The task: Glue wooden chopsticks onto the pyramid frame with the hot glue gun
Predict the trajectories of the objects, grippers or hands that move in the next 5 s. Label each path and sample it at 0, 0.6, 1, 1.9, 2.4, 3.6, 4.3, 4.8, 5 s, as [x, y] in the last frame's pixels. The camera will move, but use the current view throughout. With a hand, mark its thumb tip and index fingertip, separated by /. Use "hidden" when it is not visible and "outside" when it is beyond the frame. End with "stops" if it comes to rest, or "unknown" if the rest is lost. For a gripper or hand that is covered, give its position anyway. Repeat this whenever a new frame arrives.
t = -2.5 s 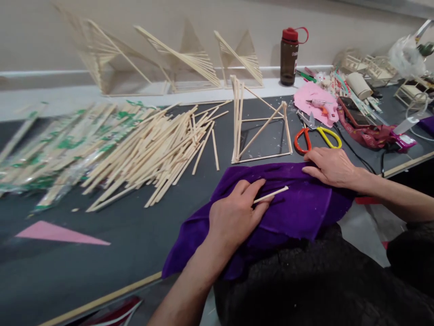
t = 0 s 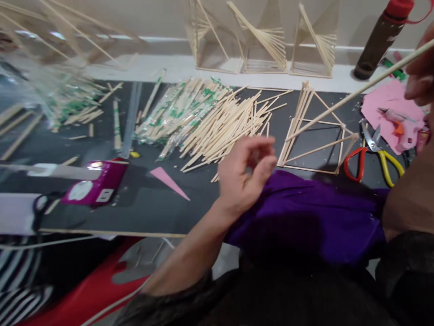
wooden chopstick: hidden hidden [344, 102] [331, 150] [307, 138] [306, 135] stops
pink hot glue gun: [401, 122] [401, 122] [401, 122] [401, 122] [401, 122] [401, 122] [400, 125] [428, 65] [414, 54]
left hand: [270, 159]/[272, 144] [234, 228]/[235, 231] [223, 208]/[227, 201] [332, 165]/[324, 169] [314, 151]/[303, 152] [310, 147]/[306, 147] stops

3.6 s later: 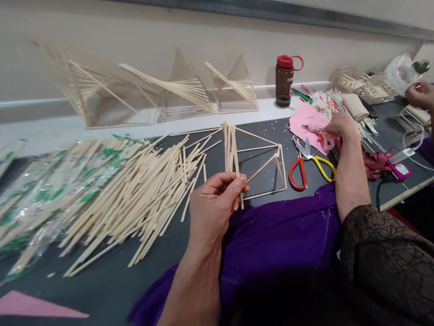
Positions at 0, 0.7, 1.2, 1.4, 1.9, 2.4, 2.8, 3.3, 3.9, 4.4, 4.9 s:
pink hot glue gun: [323, 133] [321, 133] [312, 93] [298, 88] [289, 79] [285, 75] [273, 97] [268, 106] [264, 105] stops
right hand: [324, 117]/[331, 130] [322, 142]/[329, 140] [316, 107]/[316, 111] [304, 95]/[307, 103] [305, 103]/[296, 97] [294, 97]/[295, 100] [285, 107]/[282, 113] [279, 110]/[279, 122] [273, 109]/[279, 122] stops

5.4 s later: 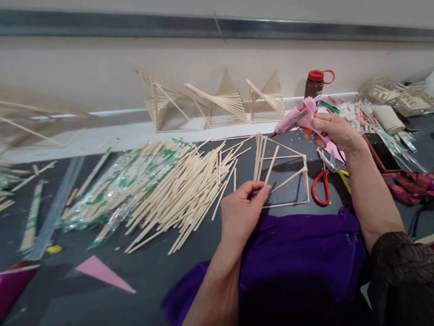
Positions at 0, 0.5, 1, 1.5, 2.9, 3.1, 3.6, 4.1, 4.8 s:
pink hot glue gun: [300, 119] [299, 119] [299, 119] [299, 118] [308, 111] [305, 115] [301, 116] [301, 117] [342, 106]
right hand: [307, 121]/[308, 134] [306, 122]/[307, 135] [307, 122]/[309, 135] [306, 121]/[307, 134] [316, 112]/[314, 126] [314, 115]/[313, 130] [306, 118]/[310, 134] [305, 120]/[309, 135] [343, 107]/[344, 117]

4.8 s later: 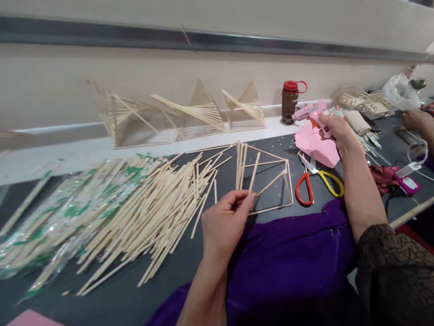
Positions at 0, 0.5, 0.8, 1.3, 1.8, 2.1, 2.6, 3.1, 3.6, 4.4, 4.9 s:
wooden chopstick: [252, 184] [249, 184] [248, 185] [250, 180] [249, 175] [248, 177] [246, 180] stops
pink hot glue gun: [315, 113] hidden hidden hidden [311, 143] stops
left hand: [252, 195]/[252, 196] [251, 194]/[252, 195] [249, 193]/[250, 195] [250, 195]/[252, 197] [245, 200]/[248, 198] [248, 204]/[248, 199] [243, 206]/[245, 202] [242, 207]/[245, 202] [243, 207]/[245, 207] [244, 211]/[245, 213] [241, 210]/[243, 218]

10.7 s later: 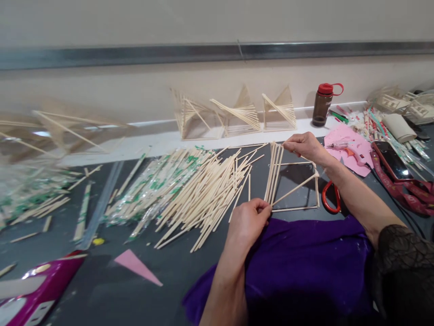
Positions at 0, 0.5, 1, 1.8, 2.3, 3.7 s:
right hand: [284, 145]/[287, 152] [302, 143]/[302, 147] [325, 152]/[323, 157] [309, 153]/[306, 153] [285, 143]/[286, 149] [283, 142]/[285, 150]

